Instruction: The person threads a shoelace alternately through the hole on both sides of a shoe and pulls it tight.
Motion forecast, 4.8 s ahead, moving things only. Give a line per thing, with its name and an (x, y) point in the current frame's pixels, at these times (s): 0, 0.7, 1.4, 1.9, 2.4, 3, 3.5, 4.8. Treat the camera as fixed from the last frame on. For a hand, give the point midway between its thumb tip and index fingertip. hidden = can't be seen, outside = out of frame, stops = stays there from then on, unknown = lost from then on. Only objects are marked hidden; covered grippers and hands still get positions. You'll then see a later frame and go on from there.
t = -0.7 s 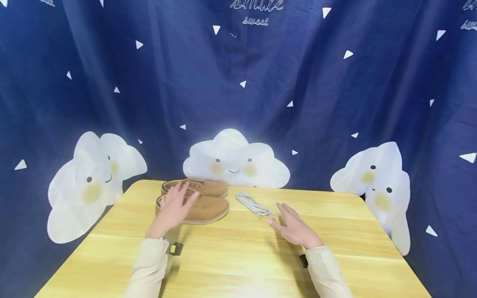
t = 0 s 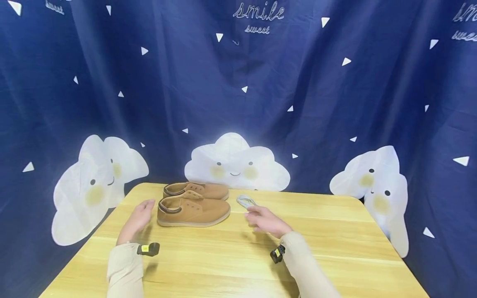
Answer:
brown leather shoe: (194, 212) (193, 212) (195, 213) (204, 220) (218, 227) (236, 239) (242, 243) (244, 245)
left hand: (149, 201) (157, 212) (159, 215) (172, 223) (185, 230) (200, 236) (207, 239) (211, 248)
right hand: (245, 213) (232, 210) (229, 212) (236, 220) (247, 229) (267, 244) (275, 249) (283, 228)

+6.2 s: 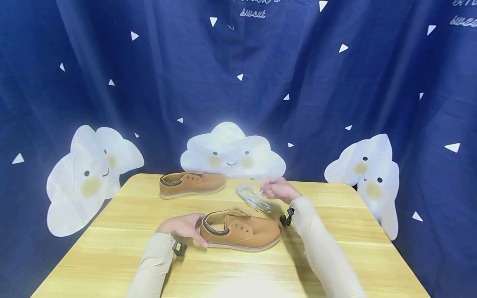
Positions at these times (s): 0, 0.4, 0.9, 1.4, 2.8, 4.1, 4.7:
light gray shoelace: (255, 199) (253, 194) (254, 185) (252, 177) (255, 208) (249, 246) (262, 243)
left hand: (208, 236) (207, 236) (208, 236) (205, 224) (223, 218) (240, 236) (237, 235)
right hand: (260, 189) (258, 171) (257, 158) (257, 151) (274, 212) (252, 237) (266, 249)

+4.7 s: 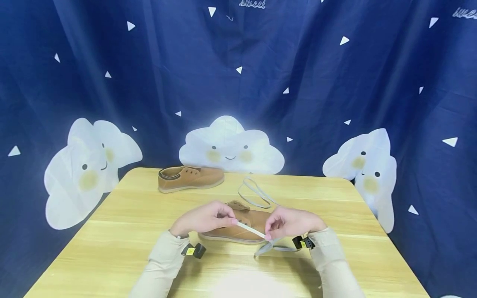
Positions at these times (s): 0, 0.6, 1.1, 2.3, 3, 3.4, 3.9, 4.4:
light gray shoelace: (260, 235) (265, 247) (258, 250) (254, 256) (251, 259) stops
left hand: (235, 228) (241, 231) (242, 228) (244, 216) (245, 217) (246, 217) (247, 217) (247, 212)
right hand: (264, 241) (249, 239) (247, 236) (251, 238) (248, 238) (247, 234) (245, 233) (251, 224)

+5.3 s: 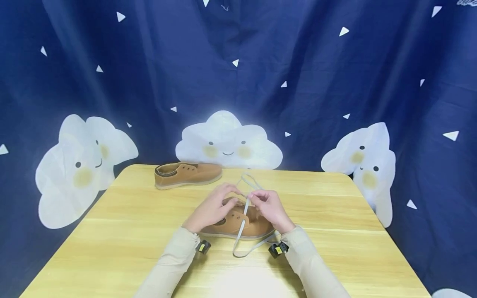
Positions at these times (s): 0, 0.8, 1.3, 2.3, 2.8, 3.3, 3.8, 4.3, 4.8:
light gray shoelace: (241, 233) (240, 234) (239, 235) (239, 233) (241, 232) (242, 227) (245, 225) stops
left hand: (238, 197) (241, 202) (240, 204) (242, 198) (240, 207) (236, 213) stops
right hand: (247, 198) (244, 215) (241, 211) (243, 200) (244, 192) (246, 187) (246, 183) (251, 180) (258, 179)

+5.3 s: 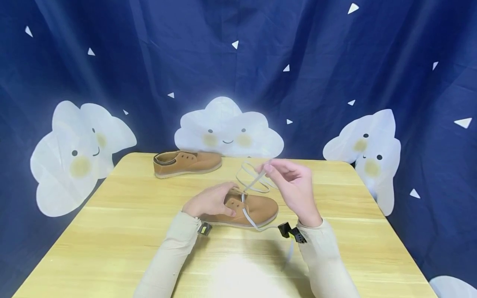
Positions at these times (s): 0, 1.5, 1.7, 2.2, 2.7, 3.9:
light gray shoelace: (245, 212) (246, 214) (246, 214) (249, 219) (252, 223) (247, 215)
right hand: (263, 168) (245, 201) (245, 205) (243, 212) (242, 212) (246, 204)

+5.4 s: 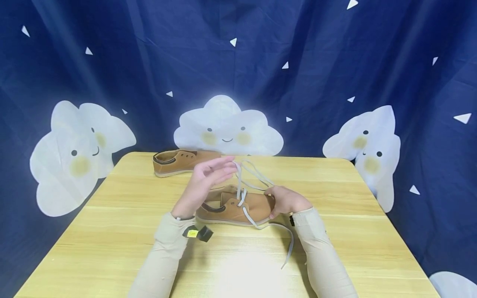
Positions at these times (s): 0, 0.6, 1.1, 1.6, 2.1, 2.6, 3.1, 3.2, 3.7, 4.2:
light gray shoelace: (244, 203) (243, 202) (243, 204) (244, 205) (243, 204) (244, 203) (257, 213) (260, 216) (256, 204) (245, 192)
left hand: (230, 164) (212, 159) (211, 174) (219, 173) (232, 177) (237, 182) (243, 187) (244, 187) (251, 192) (252, 193)
right hand: (266, 208) (265, 210) (265, 208) (251, 221) (252, 217) (249, 217) (245, 202) (244, 198) (247, 178) (258, 162)

